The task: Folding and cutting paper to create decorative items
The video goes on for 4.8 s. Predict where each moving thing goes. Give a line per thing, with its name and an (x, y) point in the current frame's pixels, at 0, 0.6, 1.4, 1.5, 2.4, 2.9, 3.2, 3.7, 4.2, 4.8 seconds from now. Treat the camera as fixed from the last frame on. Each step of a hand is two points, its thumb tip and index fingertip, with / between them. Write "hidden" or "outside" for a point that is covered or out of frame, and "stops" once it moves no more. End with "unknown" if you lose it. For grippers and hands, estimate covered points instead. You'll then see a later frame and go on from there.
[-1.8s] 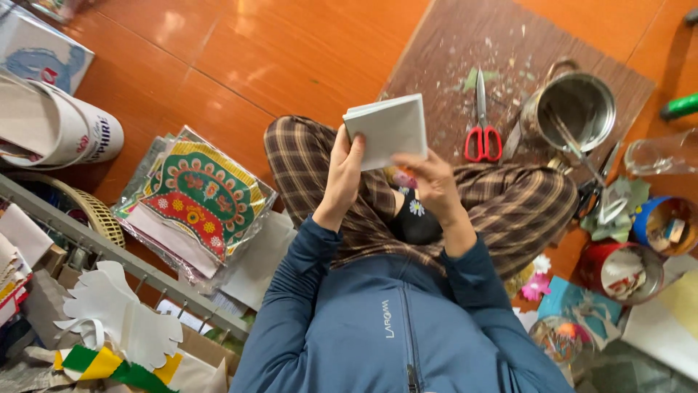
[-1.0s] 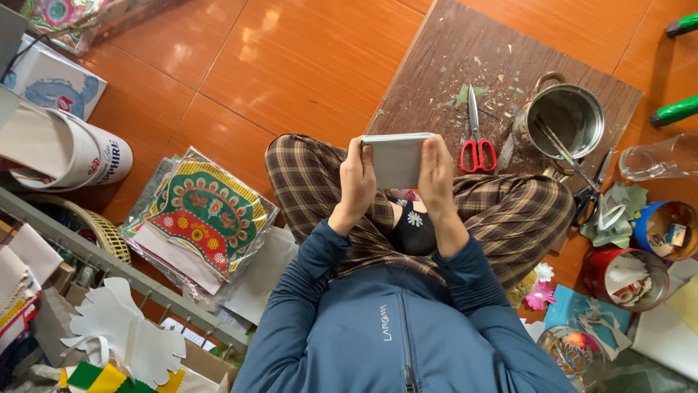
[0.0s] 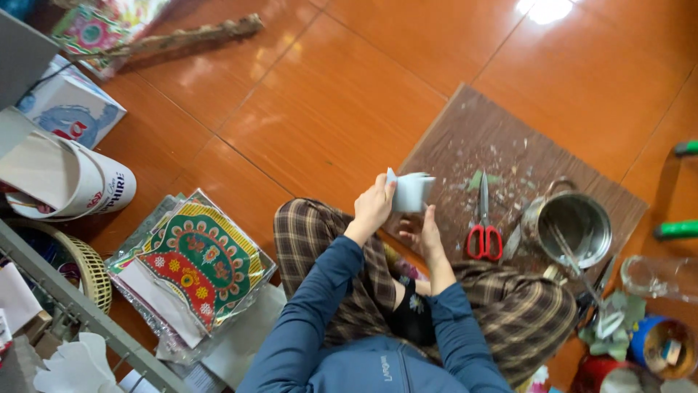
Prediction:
red-handled scissors: (484, 225) (484, 225) (440, 213) (438, 220) (440, 234) (428, 229) (422, 223) (420, 220) stops
left hand: (395, 183)/(388, 181) (383, 207)/(376, 206) (387, 205)/(384, 209) (387, 205)/(383, 209) (402, 202)/(393, 206) (413, 203)/(404, 208) (409, 201)/(400, 207) (407, 201)/(400, 205) (407, 203)/(400, 208) (402, 201)/(399, 213)
right hand: (433, 201)/(418, 202) (445, 223)/(445, 225) (432, 240)/(443, 219) (431, 245)/(442, 225) (420, 254)/(426, 244) (423, 233)/(412, 240) (416, 227)/(406, 232) (416, 226)/(405, 231) (410, 230)/(404, 237) (409, 219)/(405, 228)

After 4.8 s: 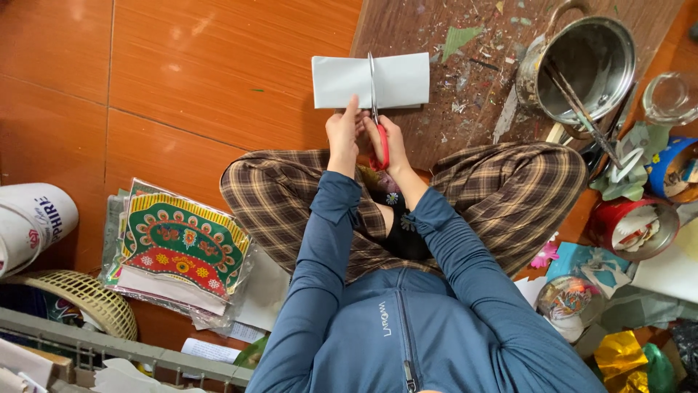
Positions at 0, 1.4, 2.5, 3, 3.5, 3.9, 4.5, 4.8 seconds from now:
red-handled scissors: (376, 118) (413, 120) stops
folded pale gray paper stack: (365, 82) (321, 241) (331, 223) (334, 239) (359, 209) (334, 223) (187, 167) outside
left hand: (353, 95)/(354, 110) (291, 204)/(273, 169) (303, 197)/(285, 167) (308, 219)/(289, 205) (345, 225)/(313, 170) (303, 217)/(304, 212) (214, 195)/(185, 182) outside
right hand: (367, 118)/(366, 128) (345, 253)/(332, 198) (353, 222)/(334, 205) (370, 227)/(333, 207) (404, 185)/(395, 195) (335, 212)/(337, 209) (335, 172)/(316, 144) (345, 155)/(333, 146)

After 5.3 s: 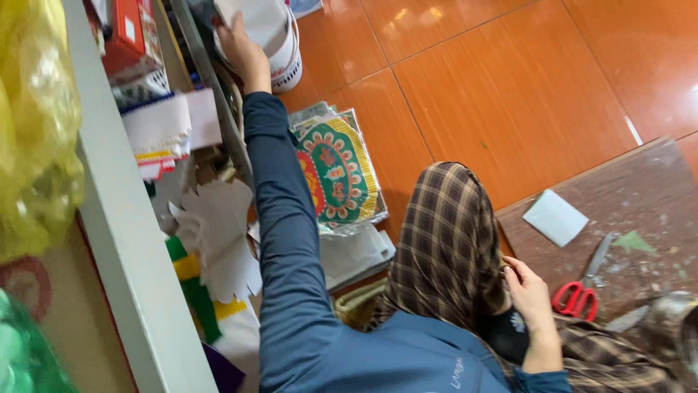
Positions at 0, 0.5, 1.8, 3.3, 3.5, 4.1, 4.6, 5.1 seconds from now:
red-handled scissors: (585, 282) (585, 282) (593, 312) (650, 308) (646, 306) (595, 297) (688, 334) (688, 334)
small folded gray-green paper square: (555, 217) (555, 217) (529, 254) (578, 263) (576, 261) (551, 241) (569, 245) (573, 252)
left hand: (235, 15)/(240, 18) (419, 127)/(411, 100) (522, 249)/(534, 231) (556, 255)/(556, 251) (558, 253)/(558, 249) (544, 241)/(545, 240) (552, 245)/(555, 244) (551, 250)/(559, 248)
right hand: (507, 271)/(504, 260) (497, 256)/(493, 250) (560, 315)/(586, 310) (594, 288)/(617, 289) (587, 289)/(611, 290) (554, 293)/(563, 296) (596, 281)/(604, 277) (595, 278)/(599, 280)

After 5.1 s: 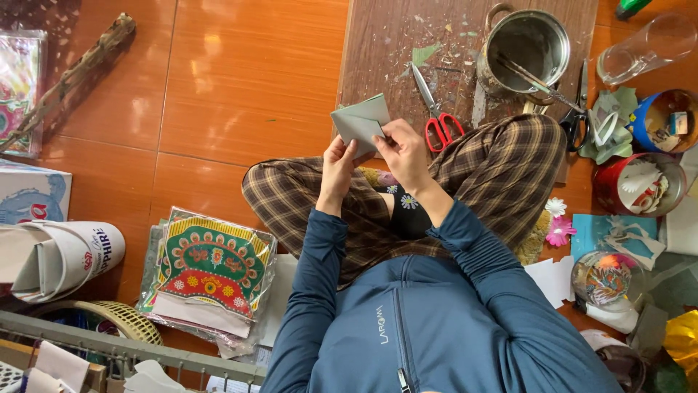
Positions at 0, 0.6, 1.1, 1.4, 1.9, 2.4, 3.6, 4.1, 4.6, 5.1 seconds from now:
small folded gray-green paper square: (362, 123) (367, 130) (365, 130) (365, 128) (376, 123) (352, 112) (374, 181) (373, 179) (346, 141) (345, 145)
left hand: (353, 139)/(356, 129) (364, 140)/(367, 138) (366, 140)/(367, 140) (365, 140)/(366, 139) (368, 137)/(363, 122) (337, 129)/(340, 122) (343, 175)/(353, 168) (363, 178)/(363, 172) (343, 152)/(338, 143) (340, 151)/(336, 144)
right hand: (371, 136)/(375, 134) (382, 127)/(390, 110) (385, 126)/(387, 104) (382, 126)/(383, 104) (382, 127)/(382, 120) (370, 129)/(366, 119) (393, 157)/(389, 160) (388, 146)/(362, 131) (365, 131)/(358, 135) (364, 130)/(362, 137)

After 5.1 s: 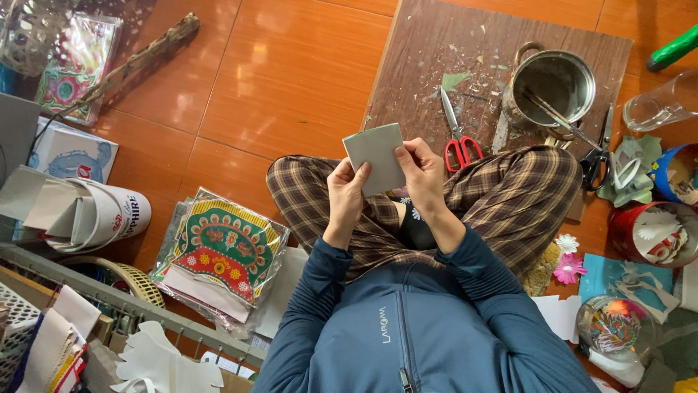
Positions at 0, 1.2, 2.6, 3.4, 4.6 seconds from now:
small folded gray-green paper square: (375, 158) (384, 169) (376, 202) (390, 206) (390, 118)
left hand: (369, 164)/(366, 158) (360, 165)/(364, 164) (365, 195)/(369, 197) (364, 212)/(368, 209) (395, 134)/(391, 140)
right hand: (396, 146)/(392, 153) (400, 147)/(400, 155) (377, 191)/(372, 179) (392, 187)/(395, 186) (407, 139)/(408, 140)

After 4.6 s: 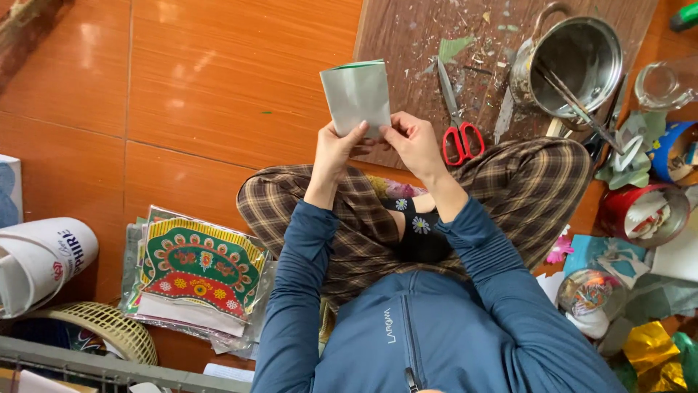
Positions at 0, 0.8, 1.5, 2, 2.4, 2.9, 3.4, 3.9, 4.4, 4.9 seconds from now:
red-handled scissors: (457, 121) (406, 156) (382, 172) (379, 175) (377, 178) (371, 179) (368, 169) (374, 164) (376, 162) (443, 121)
small folded gray-green paper square: (357, 99) (334, 98) (345, 106) (346, 107) (344, 110) (341, 115) (350, 127) (359, 136) (356, 139) (358, 130)
left hand: (364, 123)/(357, 125) (344, 124)/(336, 121) (351, 132)/(341, 125) (351, 134)/(340, 128) (349, 137)/(340, 130) (332, 121)/(329, 121) (348, 128)/(340, 134) (356, 124)/(353, 128) (354, 124)/(351, 127) (339, 114)/(344, 111)
right hand: (379, 129)/(381, 130) (392, 173)/(392, 159) (375, 198)/(374, 173) (373, 198)/(374, 178) (372, 194)/(373, 185) (369, 195)/(368, 188) (363, 182)/(363, 181) (370, 170)/(367, 173) (369, 169)/(366, 168) (414, 138)/(415, 128)

